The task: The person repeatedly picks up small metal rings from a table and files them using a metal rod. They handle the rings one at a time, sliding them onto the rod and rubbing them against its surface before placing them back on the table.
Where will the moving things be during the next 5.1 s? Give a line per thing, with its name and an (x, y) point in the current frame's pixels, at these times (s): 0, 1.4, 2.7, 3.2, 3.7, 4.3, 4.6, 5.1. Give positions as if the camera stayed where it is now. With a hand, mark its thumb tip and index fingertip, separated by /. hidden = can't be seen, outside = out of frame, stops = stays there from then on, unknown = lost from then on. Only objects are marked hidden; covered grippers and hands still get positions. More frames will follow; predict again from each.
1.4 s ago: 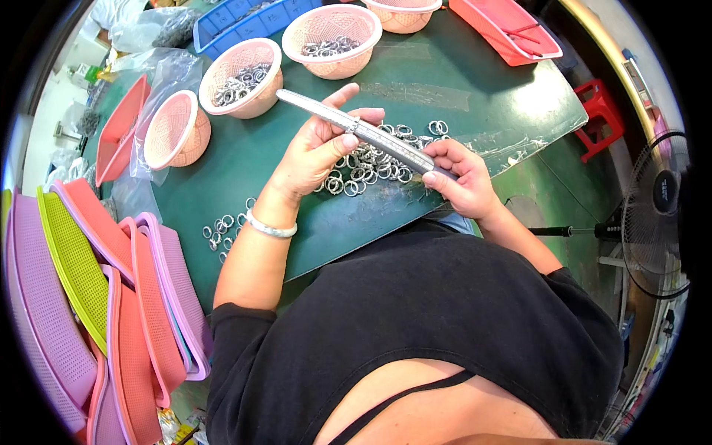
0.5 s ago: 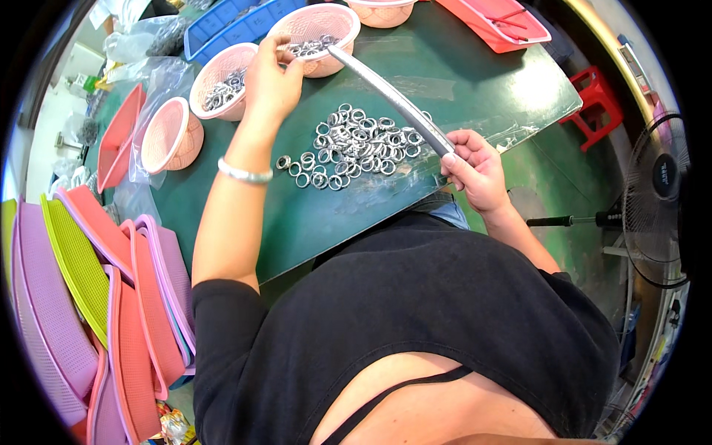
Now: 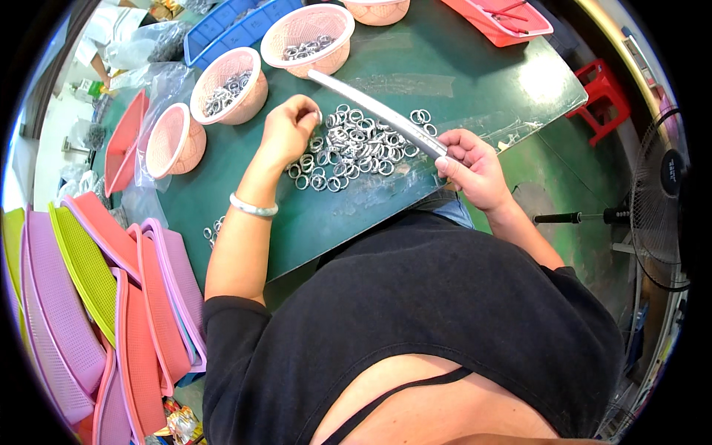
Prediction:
tapered metal rod: (382, 111) (366, 132) (387, 118) (386, 124) (383, 136) (378, 138) (367, 139) (367, 138)
small metal ring: (318, 116) (333, 120) hidden hidden hidden hidden hidden hidden
small metal ring: hidden hidden (308, 138) (310, 131) (300, 110) (295, 109) (335, 126) (333, 126)
left hand: (315, 117)/(317, 116) (334, 133)/(314, 79) (319, 148)/(309, 136) (306, 132)/(307, 130) (292, 110)/(292, 99) (291, 114)/(284, 85) (331, 128)/(307, 88) (328, 136)/(313, 97)
right hand: (441, 163)/(437, 144) (431, 173)/(424, 151) (442, 166)/(439, 146) (439, 168)/(437, 150) (437, 175)/(433, 156) (437, 178)/(432, 158) (430, 180)/(424, 160) (429, 178)/(425, 156)

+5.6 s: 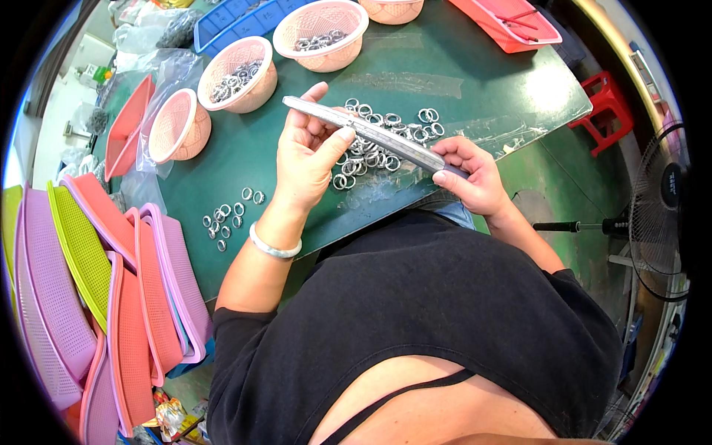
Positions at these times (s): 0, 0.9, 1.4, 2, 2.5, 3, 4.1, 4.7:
tapered metal rod: (376, 133) (379, 119) (380, 117) (379, 121) (377, 129) (377, 130) (373, 133) (376, 121)
small metal ring: (346, 121) (219, 66) hidden hidden hidden hidden hidden hidden
small metal ring: hidden hidden (324, 139) (294, 100) (298, 99) (302, 101) (340, 118) (211, 79)
left hand: (351, 131)/(325, 88) (226, 66)/(216, 58) (318, 145)/(319, 138) (292, 102)/(292, 88) (287, 101)/(288, 89) (287, 101)/(290, 89) (332, 126)/(341, 112) (218, 78)/(206, 71)

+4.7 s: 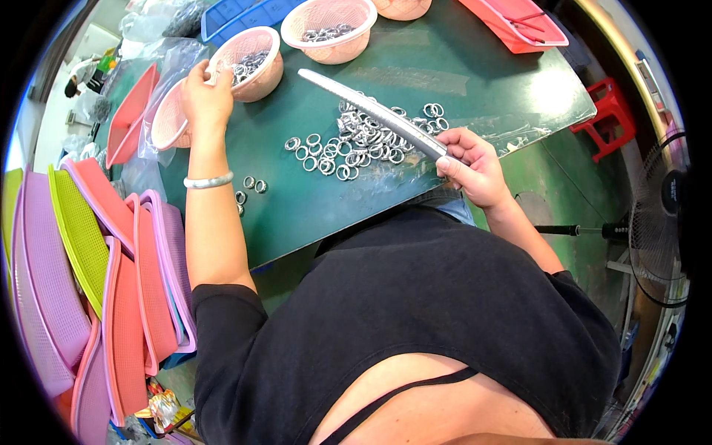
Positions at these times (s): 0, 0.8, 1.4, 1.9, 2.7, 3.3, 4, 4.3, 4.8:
tapered metal rod: (382, 113) (379, 122) (376, 116) (376, 125) (364, 123) (362, 126) (373, 105) (374, 111) (369, 126)
small metal ring: hidden (301, 102) (292, 95) (294, 99) (334, 111) (331, 115) hidden hidden hidden
small metal ring: hidden (318, 127) (318, 127) (318, 127) hidden hidden (318, 127) (312, 109) (284, 95)
left hand: (225, 66)/(213, 60) (293, 103)/(303, 101) (285, 99)/(296, 92) (283, 101)/(292, 90) (326, 112)/(313, 80) (321, 117)/(308, 82) (324, 129)/(311, 120) (313, 112)/(310, 105) (283, 101)/(285, 85)
right hand: (442, 164)/(436, 144) (436, 163)/(431, 145) (434, 162)/(430, 144) (433, 165)/(427, 147) (423, 166)/(419, 147) (421, 167)/(416, 145) (431, 153)/(427, 136) (429, 156)/(425, 139) (426, 167)/(422, 147)

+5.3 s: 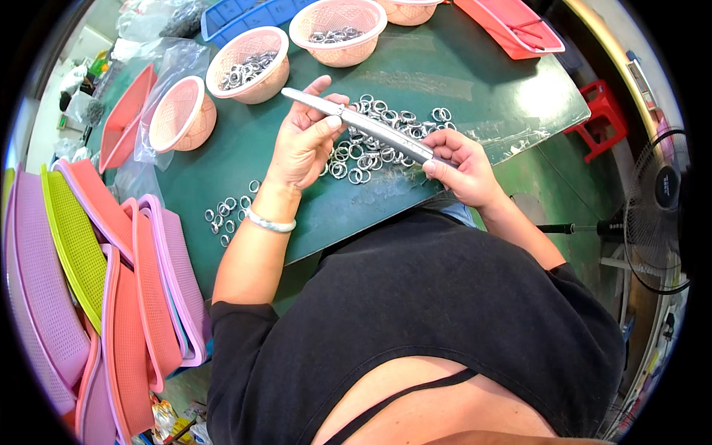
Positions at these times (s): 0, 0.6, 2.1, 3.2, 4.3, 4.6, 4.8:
tapered metal rod: (370, 126) (368, 127) (366, 128) (387, 99) (376, 133) stops
small metal ring: (311, 158) (311, 158) (311, 158) (311, 158) (291, 102) (301, 103) (298, 101)
left hand: (334, 119)/(326, 81) (337, 121)/(325, 82) (333, 116)/(327, 90) (310, 21)/(295, 10) (285, 102)/(288, 94) (294, 104)/(294, 93) (299, 107)/(291, 86)
right hand: (429, 168)/(425, 149) (427, 167)/(424, 145) (423, 168)/(420, 149) (444, 156)/(439, 139) (433, 171)/(427, 152) stops

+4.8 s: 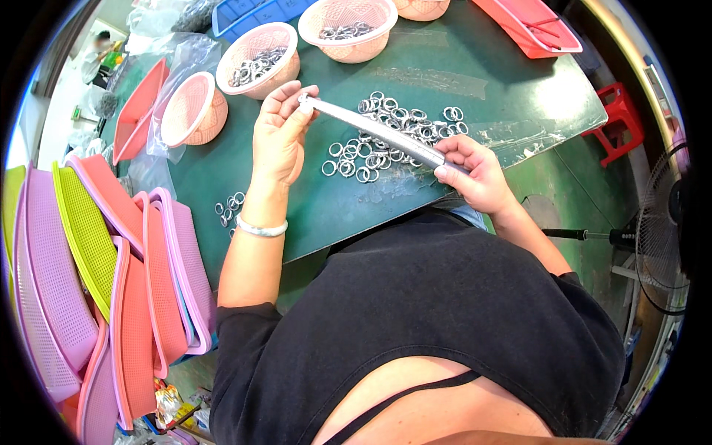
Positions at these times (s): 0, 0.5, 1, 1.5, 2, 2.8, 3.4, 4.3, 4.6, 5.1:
tapered metal rod: (385, 132) (374, 136) (377, 133) (389, 110) (387, 112) (385, 134) (387, 131) (375, 123) (390, 107) (390, 111)
small metal ring: (304, 100) (338, 122) (344, 122) hidden hidden hidden hidden hidden hidden hidden
small metal ring: (336, 149) (336, 149) (336, 149) (336, 149) (334, 140) (299, 104) (306, 100) (337, 108) (234, 66) hidden
left hand: (306, 105)/(299, 84) (340, 139)/(327, 83) (346, 134)/(328, 90) (245, 67)/(234, 51) (327, 142)/(329, 137) (298, 97)/(310, 95) (306, 100)/(307, 83) (329, 111)/(313, 75) (242, 67)/(225, 54) (327, 173)/(320, 162)
right hand: (439, 172)/(436, 153) (439, 178)/(433, 153) (442, 176)/(437, 152) (451, 163)/(445, 143) (449, 162)/(443, 144) (440, 173)/(435, 153) (440, 171)/(435, 151) (437, 169)/(432, 145) (451, 162)/(447, 141) (450, 162)/(446, 143)

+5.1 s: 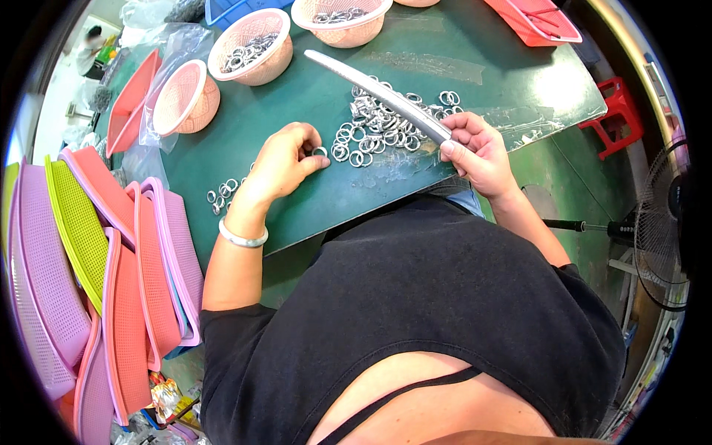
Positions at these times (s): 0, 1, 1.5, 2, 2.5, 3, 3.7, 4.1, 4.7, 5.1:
tapered metal rod: (385, 95) (378, 117) (376, 112) (399, 71) (414, 64) (397, 80) (391, 95) (392, 94) (393, 95) (394, 90)
small metal ring: (319, 154) (342, 101) (363, 101) (301, 6) hidden hidden hidden hidden hidden hidden
small metal ring: hidden hidden hidden hidden (363, 106) (320, 50) (311, 56) (364, 78) (366, 76) (250, 34)
left hand: (320, 158)/(313, 147) (337, 109)/(337, 85) (353, 110)/(360, 96) (303, 14)/(303, 10) (354, 105)/(364, 95) (307, 47)/(322, 45) (301, 55)/(316, 47) (355, 74)/(341, 45) (363, 80)/(351, 48) (255, 38)/(243, 30)
right hand: (447, 145)/(442, 127) (437, 156)/(432, 136) (436, 153)/(432, 130) (458, 135)/(452, 117) (463, 124)/(458, 110) (453, 133)/(448, 117) (443, 143)/(439, 121) (448, 142)/(442, 123) stops

